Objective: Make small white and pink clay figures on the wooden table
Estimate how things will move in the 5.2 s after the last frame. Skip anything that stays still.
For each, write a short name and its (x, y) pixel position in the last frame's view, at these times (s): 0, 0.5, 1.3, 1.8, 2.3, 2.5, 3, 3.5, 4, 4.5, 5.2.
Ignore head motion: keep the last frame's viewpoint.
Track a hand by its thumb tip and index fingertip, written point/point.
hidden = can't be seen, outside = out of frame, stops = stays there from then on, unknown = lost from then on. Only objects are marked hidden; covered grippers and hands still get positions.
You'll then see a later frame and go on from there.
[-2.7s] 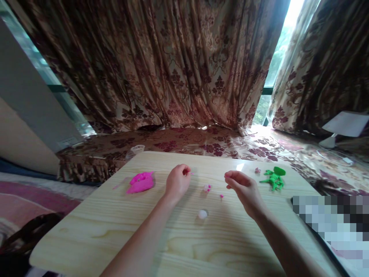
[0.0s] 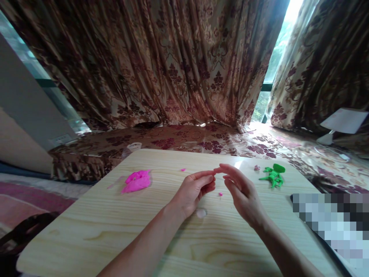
tiny pink clay piece: (220, 195) (220, 195) (220, 195) (220, 195) (220, 195) (220, 195) (220, 195) (220, 195) (223, 192) (220, 184) (221, 180)
tiny pink clay piece: hidden (214, 178) hidden hidden hidden hidden hidden (198, 169) hidden hidden (176, 188)
left hand: (214, 177)/(216, 173) (215, 176)/(216, 172) (207, 168)/(222, 174) (206, 166)/(223, 172) (201, 164)/(219, 168) (200, 163)/(218, 168) (201, 163)/(218, 168) (199, 172)/(203, 165) (202, 185)/(203, 186) (193, 175)/(197, 170) (211, 179)/(215, 178)
right hand: (228, 181)/(221, 167) (221, 182)/(215, 178) (222, 183)/(214, 171) (222, 182)/(215, 170) (221, 183)/(215, 170) (218, 186)/(212, 172) (218, 185)/(213, 172) (231, 179)/(224, 175) (224, 194)/(222, 196) (223, 184)/(220, 186) (222, 180)/(220, 177)

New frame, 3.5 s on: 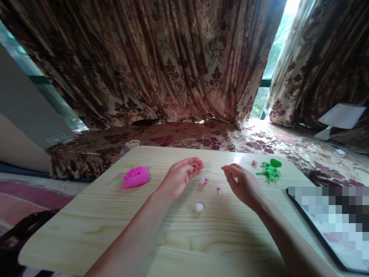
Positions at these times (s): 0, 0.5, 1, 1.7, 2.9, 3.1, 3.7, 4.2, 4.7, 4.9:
tiny pink clay piece: (219, 189) (220, 187) (217, 178) (217, 174) (212, 171) (212, 173) (214, 173) hidden hidden hidden
tiny pink clay piece: (195, 165) hidden hidden (174, 184) (174, 184) (174, 184) (174, 184) (174, 184) hidden hidden
left hand: (197, 168)/(201, 161) (200, 180)/(201, 181) (191, 171)/(195, 166) (209, 174)/(212, 173) (211, 172)/(215, 175) (211, 172)/(215, 175) (212, 174)/(216, 173) (204, 165)/(214, 167) (197, 159)/(212, 162) (194, 157)/(209, 158)
right hand: (228, 174)/(221, 170) (221, 189)/(219, 190) (221, 178)/(217, 181) (219, 175)/(217, 173) (218, 178)/(213, 174) (217, 178)/(213, 174) (220, 178)/(211, 172) (221, 181)/(207, 169) (216, 182)/(206, 168) (212, 184)/(203, 170)

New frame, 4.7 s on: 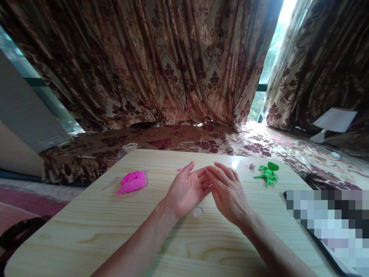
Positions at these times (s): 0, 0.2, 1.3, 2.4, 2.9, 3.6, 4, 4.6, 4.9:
left hand: (196, 163)/(210, 166) (192, 161)/(207, 162) (189, 160)/(206, 161) (191, 160)/(210, 163) (189, 160)/(208, 162) (189, 161)/(207, 164) (189, 161)/(208, 165) (186, 161)/(189, 160) (190, 165)/(191, 164)
right hand: (215, 186)/(204, 172) (210, 188)/(201, 174) (210, 186)/(205, 170) (206, 190)/(204, 170) (208, 188)/(206, 169) (208, 190)/(200, 174) (222, 178)/(215, 166) (241, 164)/(236, 160) (242, 164)/(236, 162)

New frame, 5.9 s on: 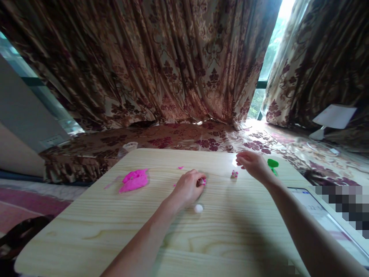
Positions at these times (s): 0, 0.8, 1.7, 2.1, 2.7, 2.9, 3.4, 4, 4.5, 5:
white clay ball with pink dots: (202, 182) (210, 168) (213, 171) (212, 170) (213, 170) (213, 170) (177, 151) (161, 144) (205, 167) (205, 171)
tiny pink clay piece: (174, 185) (174, 185) (174, 185) (174, 185) (174, 185) (174, 185) (174, 185) (194, 179) (216, 172) (211, 174)
left hand: (204, 184)/(208, 180) (209, 171)/(210, 164) (213, 175)/(213, 167) (211, 173)/(212, 166) (211, 173)/(214, 167) (212, 174)/(214, 167) (178, 156)/(177, 148) (165, 149)/(163, 143) (204, 173)/(205, 162) (204, 175)/(207, 166)
right hand: (239, 158)/(236, 159) (221, 175)/(219, 170) (222, 176)/(218, 175) (223, 175)/(220, 168) (225, 176)/(215, 167) (225, 177)/(216, 166) (211, 177)/(206, 176) (179, 182)/(178, 185) (217, 173)/(217, 169) (214, 176)/(213, 174)

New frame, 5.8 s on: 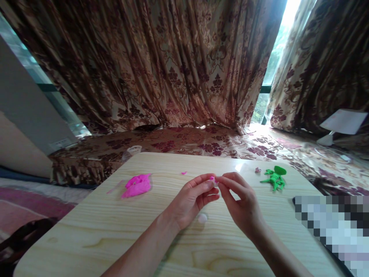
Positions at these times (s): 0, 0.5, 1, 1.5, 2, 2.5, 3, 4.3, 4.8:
white clay ball with pink dots: (213, 181) (213, 179) (213, 182) (214, 193) (209, 194) hidden hidden hidden hidden
small pink clay lump: (184, 173) (184, 173) (184, 173) (184, 173) (196, 179) (213, 186) (214, 185) (212, 180) (216, 182)
left hand: (212, 184)/(215, 177) (211, 182)/(214, 176) (209, 182)/(216, 181) (184, 169)/(184, 171) (197, 173)/(197, 175) (215, 187)/(214, 185) (214, 185)/(216, 192) (212, 181)/(214, 183) (215, 184)/(218, 186)
right hand: (223, 186)/(214, 179) (225, 188)/(215, 175) (219, 189)/(216, 174) (216, 193)/(211, 189) (222, 187)/(216, 179) (219, 190)/(213, 187) (221, 188)/(214, 183) (229, 178)/(223, 176) (220, 186)/(217, 185)

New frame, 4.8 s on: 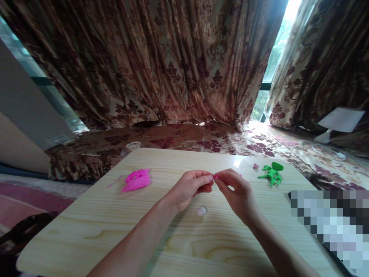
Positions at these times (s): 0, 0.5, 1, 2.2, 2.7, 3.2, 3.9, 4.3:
small pink clay lump: (214, 177) (213, 176) (217, 178) (217, 182) (215, 183) (215, 191) (216, 184) (216, 180)
left hand: (214, 178)/(217, 180) (214, 178)/(215, 181) (217, 184)/(219, 190) (216, 180)/(219, 185) (215, 181)/(220, 185) (217, 188)/(221, 190) (214, 182)/(216, 182) (216, 183)/(217, 186)
right hand: (218, 180)/(215, 179) (229, 170)/(227, 171) (219, 178)/(215, 178) (223, 179)/(213, 175) (222, 182)/(209, 176) (221, 183)/(210, 179) (227, 173)/(226, 171) (220, 179)/(218, 177)

